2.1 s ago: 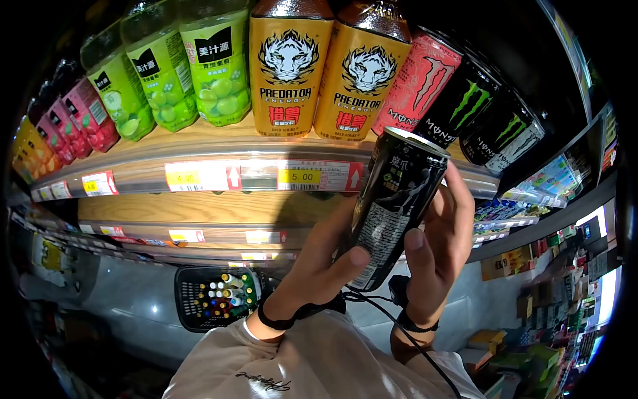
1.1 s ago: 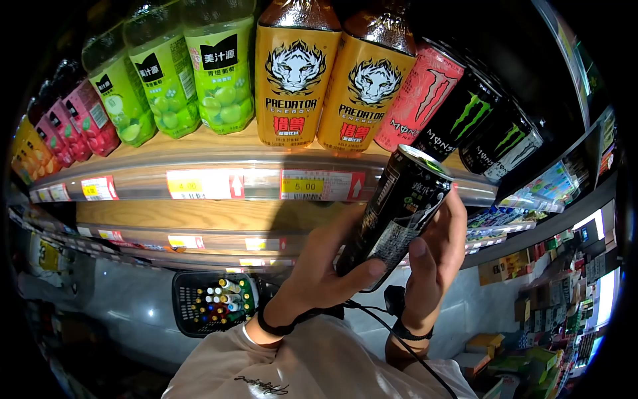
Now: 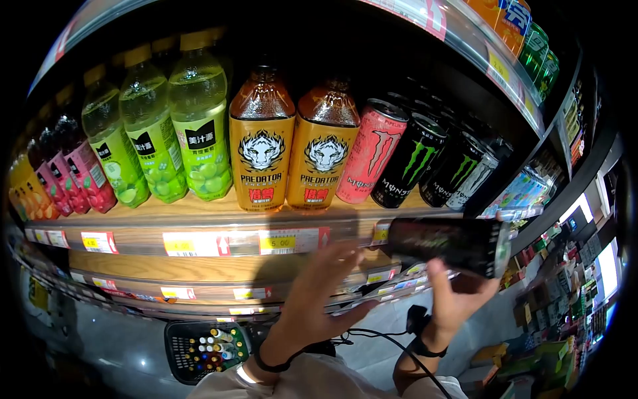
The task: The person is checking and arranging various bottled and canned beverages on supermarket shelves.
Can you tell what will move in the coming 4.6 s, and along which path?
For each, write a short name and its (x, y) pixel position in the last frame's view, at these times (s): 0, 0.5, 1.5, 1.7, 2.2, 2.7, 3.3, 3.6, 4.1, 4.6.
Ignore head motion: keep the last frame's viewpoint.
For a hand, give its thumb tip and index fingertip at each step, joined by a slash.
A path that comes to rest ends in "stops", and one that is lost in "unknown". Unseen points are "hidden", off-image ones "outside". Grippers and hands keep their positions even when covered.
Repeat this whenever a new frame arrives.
black Monster energy can: (449, 245) (462, 176) (452, 170) (443, 165) (438, 167) (432, 174) (432, 170) (429, 169) (426, 167) (418, 177)
left hand: (373, 297)/(367, 248) (357, 279)/(348, 241) (355, 280)/(361, 257) (356, 278)/(362, 256) (355, 280)/(358, 258) (356, 281)/(359, 257) (356, 280)/(361, 256) (357, 276)/(361, 253) (358, 270)/(359, 250) (368, 284)/(371, 269)
right hand: (424, 261)/(491, 220) (438, 187)/(499, 169) (426, 177)/(474, 165) (424, 175)/(465, 162) (458, 157)/(469, 136) (453, 149)/(459, 136) (452, 159)/(455, 133) (450, 159)/(458, 136) (446, 156)/(457, 135) (397, 254)/(401, 247)

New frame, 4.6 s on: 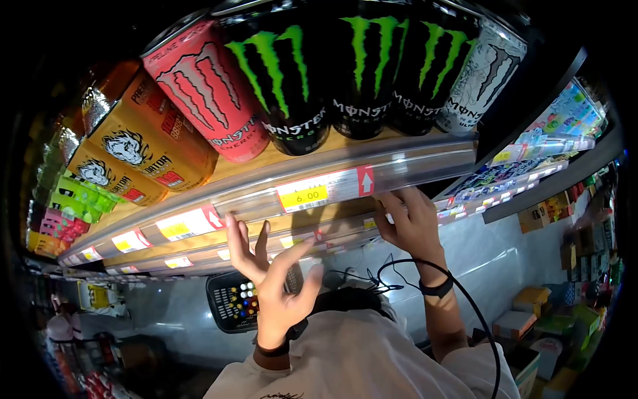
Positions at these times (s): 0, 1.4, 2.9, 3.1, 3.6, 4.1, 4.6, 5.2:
red Fanta bottle with blue cap: hidden (414, 257) (402, 260) (402, 261) (400, 262) (399, 259) (402, 249) (380, 214)
left hand: (311, 259)/(308, 242) (393, 268)/(385, 229) (403, 295)/(397, 269) (402, 294)/(396, 270) (401, 295)/(396, 272) (399, 290)/(395, 272) (398, 278)/(388, 251) (383, 211)/(375, 179)
right hand: (382, 202)/(382, 194) (396, 283)/(433, 232) (398, 257)/(424, 200) (397, 257)/(421, 203) (400, 253)/(416, 203) (421, 228)/(415, 197) (403, 250)/(408, 209) (397, 270)/(425, 223)

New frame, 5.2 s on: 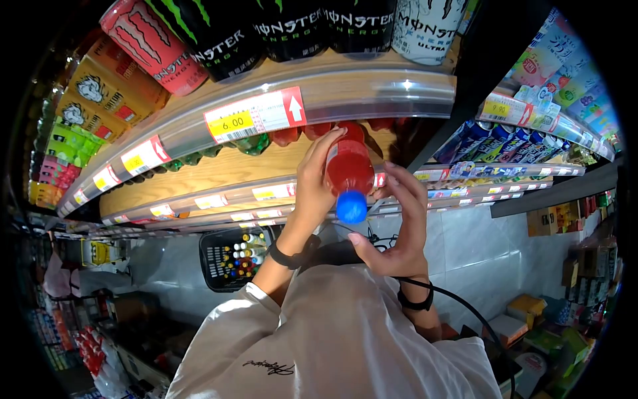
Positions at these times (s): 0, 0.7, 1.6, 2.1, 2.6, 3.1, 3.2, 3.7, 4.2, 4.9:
red Fanta bottle with blue cap: (349, 168) hidden hidden hidden (348, 136) (348, 138) (349, 138) hidden hidden (343, 134)
blue and purple cocktail can: hidden hidden hidden hidden (445, 160) (456, 157) (452, 158) (479, 150) (486, 152) (466, 189)
left hand: (354, 166)/(344, 127) (355, 131)/(342, 128) (355, 135)/(340, 131) (357, 137)/(337, 129) (362, 131)/(339, 120) (361, 132)/(336, 114) (361, 131)/(337, 117) (358, 137)/(333, 119) (361, 139)/(333, 118) (349, 136)/(329, 121)
right hand: (353, 231)/(385, 174) (397, 197)/(412, 170) (434, 157)/(453, 126) (429, 157)/(451, 124) (434, 162)/(456, 129) (446, 154)/(459, 134) (445, 156)/(456, 129) (464, 148)/(483, 118) (467, 161)/(489, 146) (459, 193)/(504, 181)

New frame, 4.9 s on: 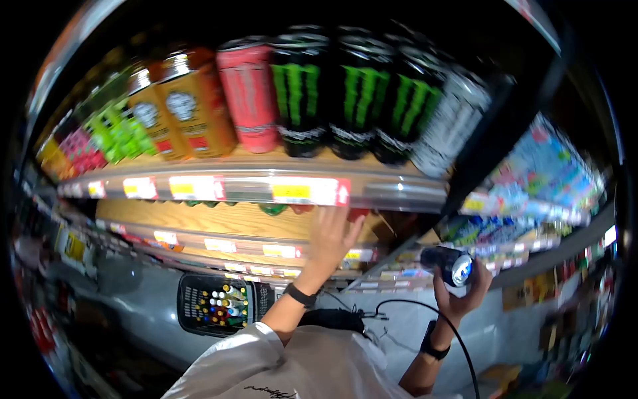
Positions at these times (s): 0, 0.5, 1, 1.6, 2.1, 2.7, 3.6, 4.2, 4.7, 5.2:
blue and purple cocktail can: (446, 264) (401, 283) (397, 277) (435, 265) (451, 240) (448, 228) stops
blue and green cocktail can: (473, 228) (473, 228) (473, 228) (473, 228) (473, 228) (476, 230) (479, 232) (430, 270) (387, 299) (394, 313)
left hand: (360, 216)/(348, 201) (394, 309)/(398, 278) (389, 291)/(391, 255) (369, 271)/(374, 233) (354, 255)/(359, 232) (354, 254)/(357, 234) (354, 254)/(354, 237) (391, 299)/(394, 256) (371, 321)/(380, 295) (374, 334)/(379, 298)
right hand: (440, 266)/(476, 256) (404, 276)/(433, 257) (389, 289)/(410, 264) (428, 269)/(455, 255) (441, 241)/(471, 228) (449, 228)/(478, 208) (464, 242)/(486, 238) (441, 286)/(473, 273) (390, 307)/(417, 274) (387, 327)/(406, 302)

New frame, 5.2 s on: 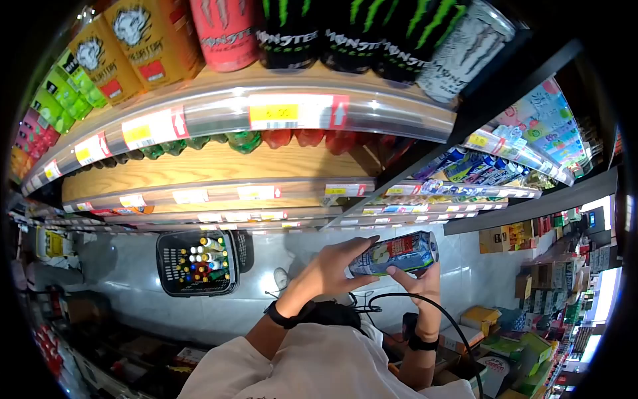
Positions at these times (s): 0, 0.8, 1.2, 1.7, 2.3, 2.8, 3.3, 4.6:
blue and green cocktail can: (394, 255) (468, 184) (473, 171) (460, 170) hidden hidden hidden hidden
clear bottle with yellow label and yellow cap: hidden hidden hidden (329, 196) (329, 196) (330, 202) (306, 241) (339, 195)
left hand: (371, 279)/(372, 238) (445, 217)/(441, 183) (430, 220)/(426, 201) (343, 252)/(338, 237) (262, 286)/(246, 257) (271, 277)/(261, 251) (287, 269)/(281, 249) (215, 288)/(205, 277)
right hand: (384, 270)/(400, 242) (450, 196)/(474, 178) (450, 177)/(477, 159) (451, 164)/(479, 149) (325, 211)/(338, 196) (319, 205)/(324, 198) (317, 220)/(316, 230) (333, 190)/(339, 191)

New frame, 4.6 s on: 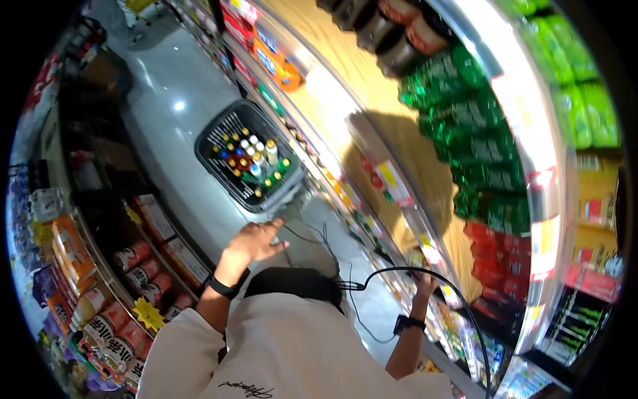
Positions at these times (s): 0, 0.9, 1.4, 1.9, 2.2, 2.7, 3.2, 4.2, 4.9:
clear bottle with yellow label and yellow cap: (419, 264) (356, 169) hidden hidden hidden hidden hidden hidden hidden
pale drink bottle with white cap: hidden hidden hidden (331, 145) (299, 156) (291, 174) (347, 142) (358, 157) hidden
left hand: (285, 241)/(279, 215) (251, 140)/(258, 120) (184, 119)/(193, 102) (211, 136)/(225, 118) (255, 150)/(277, 121) (255, 168)/(281, 140) (191, 117)/(199, 105) (191, 121)/(199, 114) (192, 117)/(199, 108)
right hand: (424, 261)/(423, 264) (347, 165)/(360, 163) (362, 123)/(365, 134) (322, 147)/(342, 134) (326, 158)/(343, 155) (301, 193)/(326, 170) (338, 138)/(357, 146) (381, 143)/(380, 139) (347, 116)/(346, 124)

